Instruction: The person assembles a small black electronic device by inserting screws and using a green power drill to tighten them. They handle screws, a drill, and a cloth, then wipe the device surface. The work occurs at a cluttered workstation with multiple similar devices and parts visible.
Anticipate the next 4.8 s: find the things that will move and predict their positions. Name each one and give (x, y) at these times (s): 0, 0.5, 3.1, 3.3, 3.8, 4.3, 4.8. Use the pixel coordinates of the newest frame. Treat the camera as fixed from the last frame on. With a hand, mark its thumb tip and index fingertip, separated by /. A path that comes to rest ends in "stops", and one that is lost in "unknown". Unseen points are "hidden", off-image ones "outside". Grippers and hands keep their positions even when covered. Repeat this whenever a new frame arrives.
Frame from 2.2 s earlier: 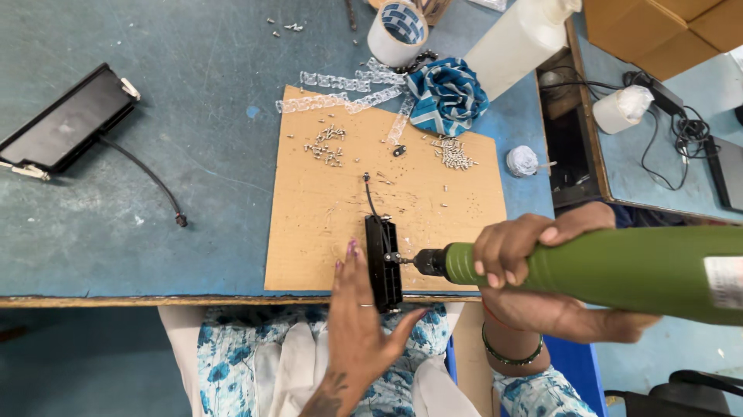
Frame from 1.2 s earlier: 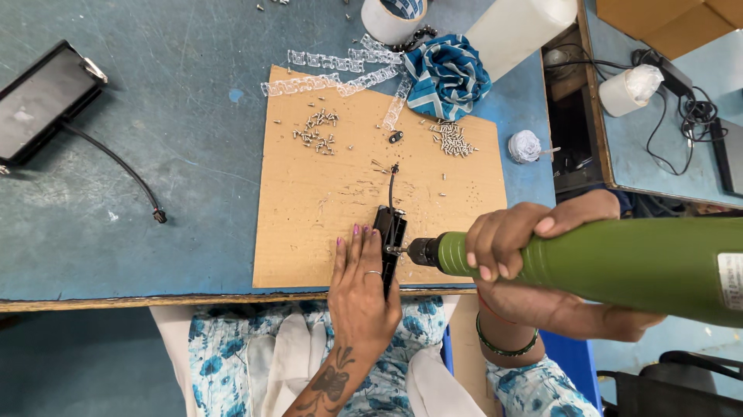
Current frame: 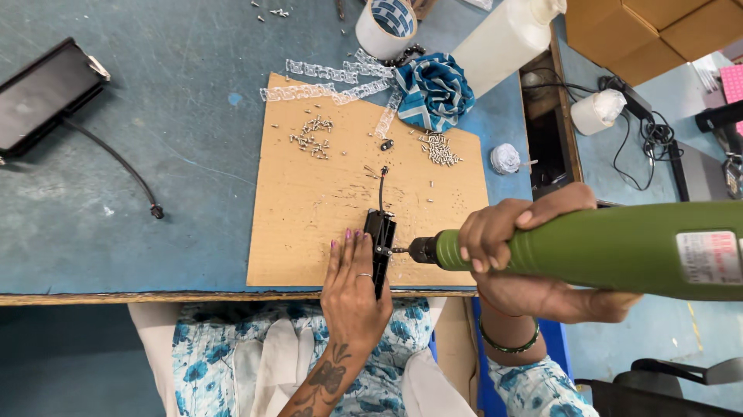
green power drill: (592, 248) (576, 249) hidden hidden (638, 141) stops
black device with cable: (378, 250) (382, 251) outside outside stops
black device with cable: (46, 97) (46, 97) (46, 97) (46, 97) (62, 109) (122, 140) (296, 237)
left hand: (380, 269)/(362, 234) (383, 265)/(363, 230) outside outside (45, 141)/outside (81, 192)/(37, 154) (254, 272)/(254, 247)
right hand: (666, 298)/(538, 228) (629, 290)/(520, 223) (455, 195)/(469, 190) (449, 195)/(464, 189) (431, 213)/(453, 196) (430, 220)/(443, 206) (424, 232)/(430, 213)

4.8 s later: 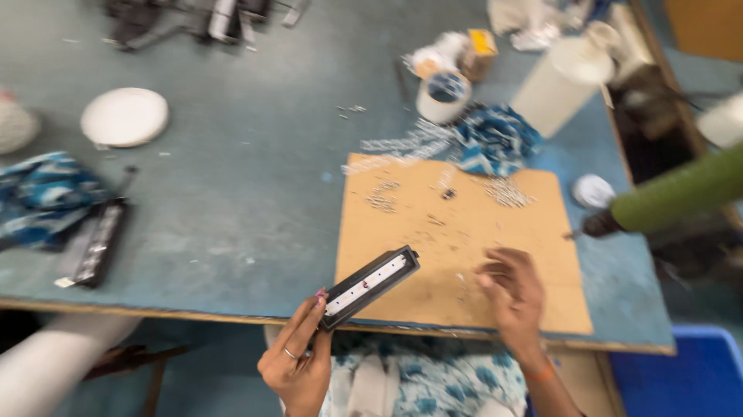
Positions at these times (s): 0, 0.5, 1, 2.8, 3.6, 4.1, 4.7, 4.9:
black device with cable: (367, 286) (443, 282) (436, 268) (437, 270) (407, 270) (400, 281) (405, 282) (406, 282)
blue zigzag-patterned cloth: (496, 140) (496, 140) (496, 140) outside (469, 312) (462, 308) (466, 317) (465, 308)
left hand: (323, 318)/(317, 297) (392, 298)/(404, 274) (408, 293)/(400, 256) (410, 289)/(405, 260) (405, 288)/(407, 277) (408, 289)/(387, 266) stops
right hand: (484, 275)/(489, 254) (486, 288)/(487, 262) (502, 222)/(504, 203) (695, 370)/(725, 349) (471, 288)/(422, 271) (461, 281)/(415, 279) (452, 281)/(418, 280) (463, 272)/(420, 266)

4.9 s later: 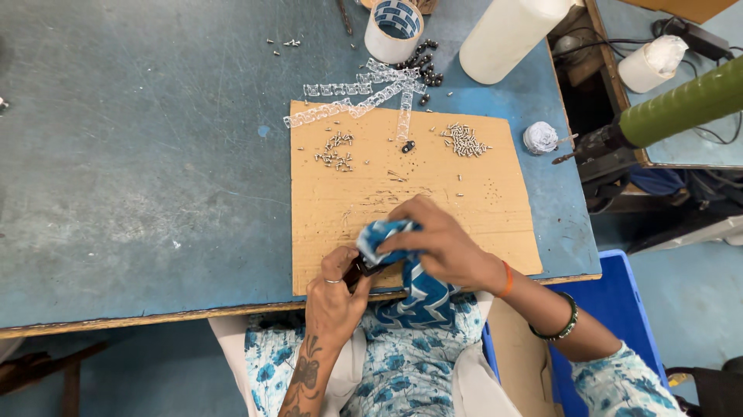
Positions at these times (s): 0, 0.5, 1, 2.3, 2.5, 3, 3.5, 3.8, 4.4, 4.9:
black device with cable: (367, 264) (363, 266) (397, 244) (398, 244) (398, 242) (390, 244) (396, 239) stops
blue zigzag-patterned cloth: (412, 272) (406, 275) (439, 258) (440, 260) (443, 260) (432, 272) (450, 255) (440, 267) (446, 258) (437, 274)
left hand: (368, 271)/(345, 248) (367, 271)/(346, 246) (368, 274)/(369, 258) stops
right hand: (429, 251)/(385, 249) (427, 256)/(379, 253) (477, 244)/(433, 224) (471, 225)/(437, 218) (462, 223)/(456, 215) (446, 242)/(418, 239) (470, 213)/(450, 210) (456, 232)/(426, 228) (467, 212)/(451, 211) (447, 225)/(437, 217)

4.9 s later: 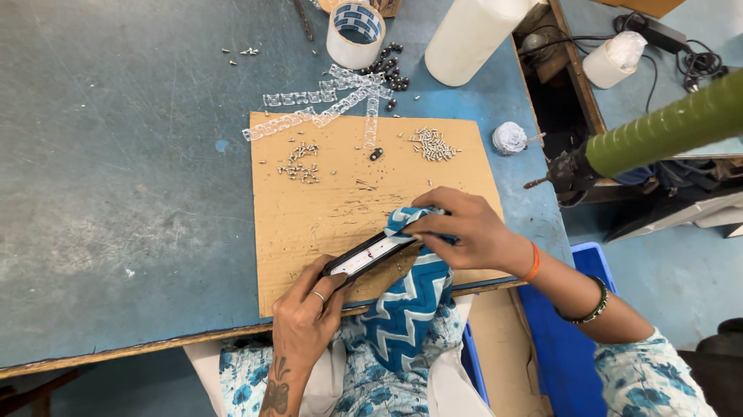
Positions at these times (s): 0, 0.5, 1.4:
black device with cable: (370, 253) (341, 271) (359, 263)
blue zigzag-patterned cloth: (412, 290) (389, 300) (403, 306)
right hand: (421, 237)/(410, 230) (351, 271)/(344, 261) (382, 247)/(386, 238)

